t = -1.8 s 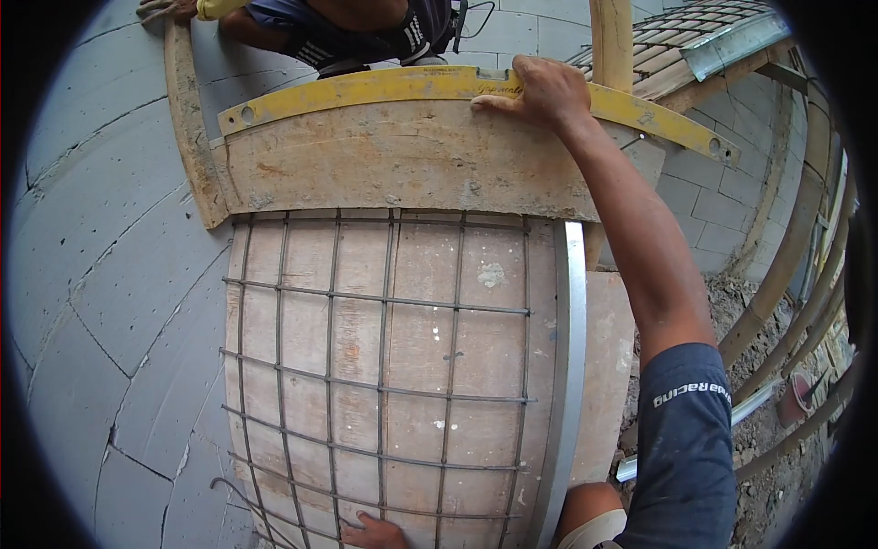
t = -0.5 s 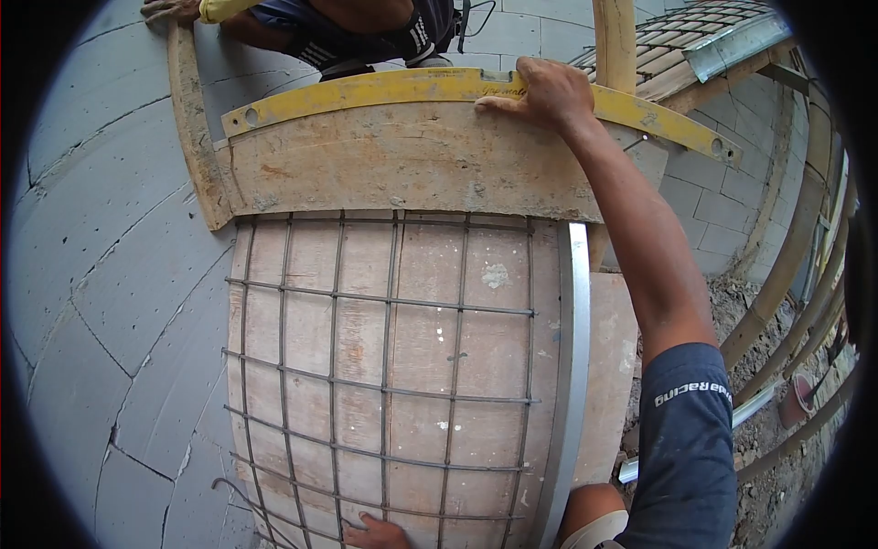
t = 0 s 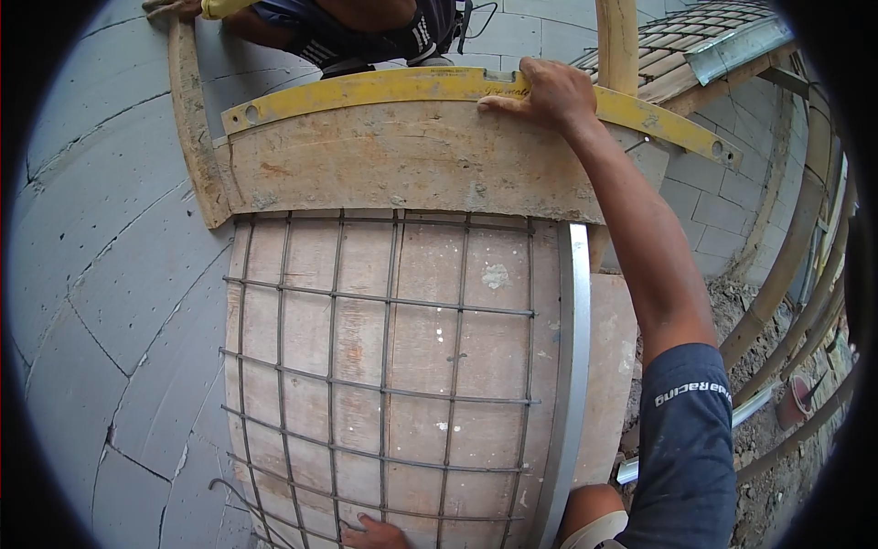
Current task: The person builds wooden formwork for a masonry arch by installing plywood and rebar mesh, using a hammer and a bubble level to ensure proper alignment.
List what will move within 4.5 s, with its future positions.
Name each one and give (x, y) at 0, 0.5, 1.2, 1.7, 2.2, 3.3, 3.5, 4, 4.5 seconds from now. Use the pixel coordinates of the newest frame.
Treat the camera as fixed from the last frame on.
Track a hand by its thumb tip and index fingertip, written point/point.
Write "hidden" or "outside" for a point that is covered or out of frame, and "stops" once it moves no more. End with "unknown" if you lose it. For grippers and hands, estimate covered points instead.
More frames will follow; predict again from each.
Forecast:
yellow bubble level: (494, 86) (490, 87) (489, 87) (498, 85) (505, 6) (705, 312) (689, 311) (691, 313) (638, 459)
left hand: (371, 520)/(356, 513) (367, 521)/(356, 516) (368, 518)/(349, 517) (362, 522)/(358, 522) (359, 516)/(345, 532) stops
right hand: (484, 109)/(532, 87) (485, 109)/(533, 85) (484, 109)/(532, 85) (484, 107)/(534, 87) (510, 77)/(569, 55) (665, 369)/(674, 370) (652, 370)/(665, 371) (650, 364)/(665, 366) (639, 394)/(638, 403)

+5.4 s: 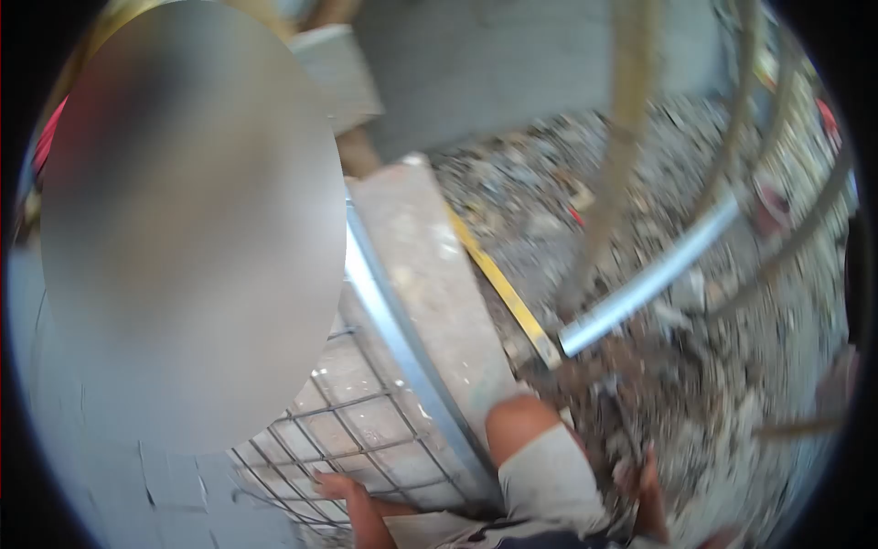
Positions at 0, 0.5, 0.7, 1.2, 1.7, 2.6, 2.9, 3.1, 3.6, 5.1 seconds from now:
claw hammer: (627, 423) (621, 397) (615, 346) outside (253, 20) (315, 25) (306, 87) (370, 69) (322, 96) (609, 402)
left hand: (318, 467)/(312, 472) (292, 127)/(218, 82) (301, 138)/(234, 69) unknown
right hand: (645, 445)/(622, 460) (618, 417)/(621, 421) (601, 387)/(607, 383) (232, 88)/(267, 63) (244, 89)/(284, 87) (315, 94)/(345, 94) (306, 108)/(347, 108) (317, 121)/(338, 118) (328, 116)/(353, 111) (596, 402)/(607, 405)

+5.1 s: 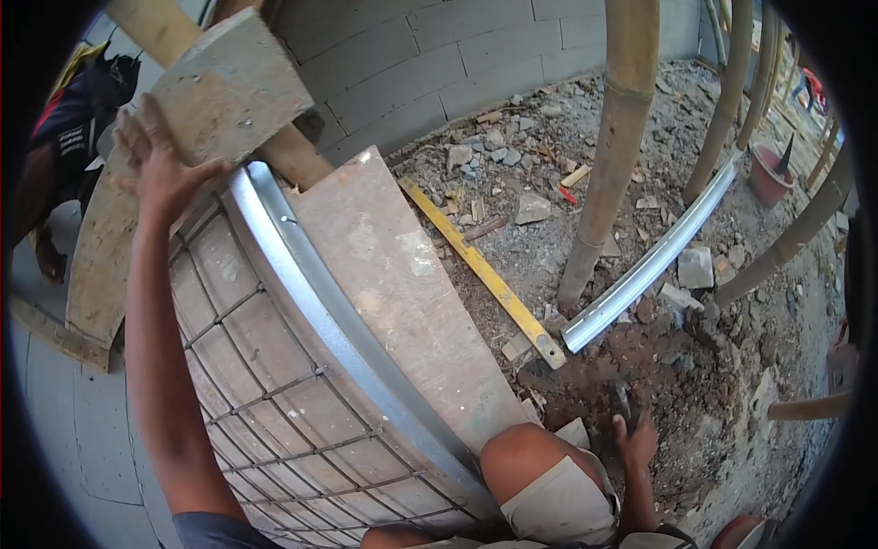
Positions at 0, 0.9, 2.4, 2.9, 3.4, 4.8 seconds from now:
yellow bubble level: (480, 269) (522, 306) (135, 135) (130, 129) stops
left hand: (225, 161)/(148, 93) (210, 175)/(137, 98) (95, 220)/(65, 218) (90, 212)/(67, 205) stops
right hand: (610, 411)/(622, 412) (583, 404)/(597, 386) (233, 14)/outside (222, 26)/outside stops

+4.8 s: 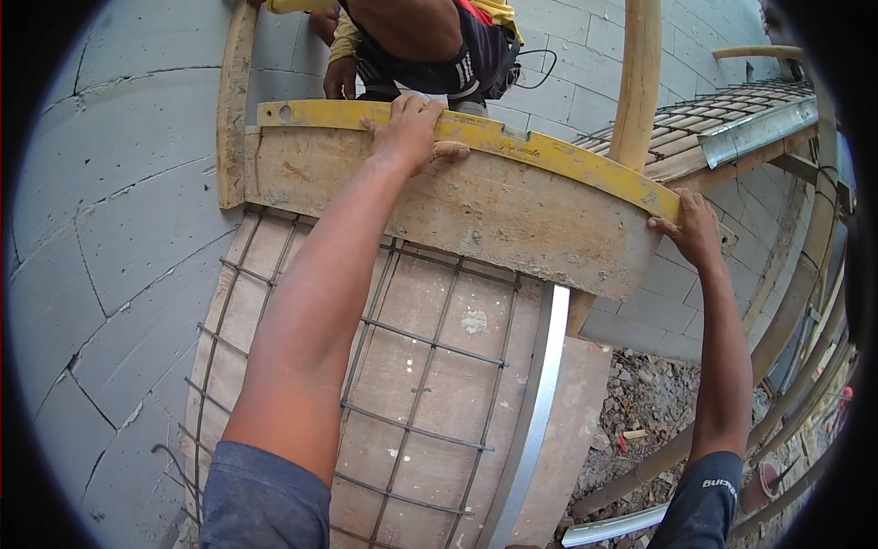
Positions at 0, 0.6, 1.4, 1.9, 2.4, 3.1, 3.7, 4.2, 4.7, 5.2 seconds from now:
yellow bubble level: (510, 143) (546, 155) (640, 372) (640, 329) stops
claw hammer: hidden hidden hidden outside (634, 548) (241, 243) (250, 318) (301, 460) (735, 517) (659, 502)
left hand: (465, 151)/(441, 103) (490, 143)/(489, 88) (637, 369)/(663, 372) (579, 398)/(612, 373) (109, 253)/(111, 198) unknown
right hand: (651, 225)/(678, 197) (678, 259)/(711, 240) (552, 500)/(568, 492) outside outside (234, 266)/(236, 273) (244, 339)/(245, 337) (308, 498)/(328, 488) outside/(740, 536) (653, 513)/(648, 523)

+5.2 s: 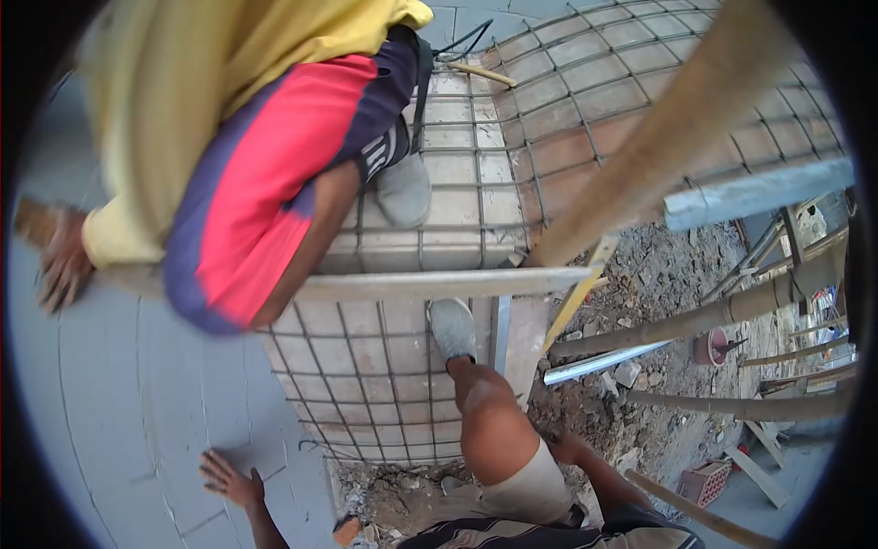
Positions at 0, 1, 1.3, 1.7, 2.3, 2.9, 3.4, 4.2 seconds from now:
claw hammer: (547, 435) hidden hidden hidden hidden (541, 387) (566, 347) (381, 232)
left hand: (254, 473)/(208, 454) (225, 309)/(223, 317) (238, 309)/(228, 317) (237, 314)/(223, 327) (226, 326)/(213, 334) (227, 320)/(215, 332) (235, 314)/(222, 328) (237, 314)/(225, 326)
right hand: (537, 447)/(545, 439) (550, 420)/(556, 420) (546, 414)/(547, 412) (550, 416)/(545, 414) (542, 404)/(551, 408) (543, 398)/(554, 399) (568, 375)/(579, 382) (376, 253)/(377, 236)

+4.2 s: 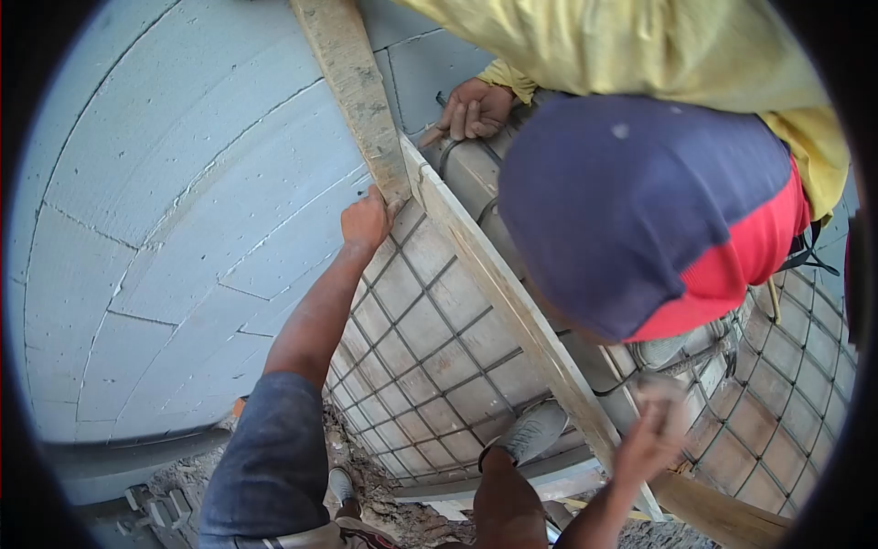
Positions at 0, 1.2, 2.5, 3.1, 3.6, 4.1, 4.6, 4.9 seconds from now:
claw hammer: (658, 377) hidden hidden (705, 388) (700, 367) (674, 470) (423, 278) (410, 244)
right hand: (635, 391)/(649, 372) (446, 234)/(467, 223) (438, 228)/(459, 219) (692, 374)/(699, 377) (706, 350)/(699, 359) (642, 470)/(645, 457) (414, 292)/(406, 300) (402, 258)/(402, 256)

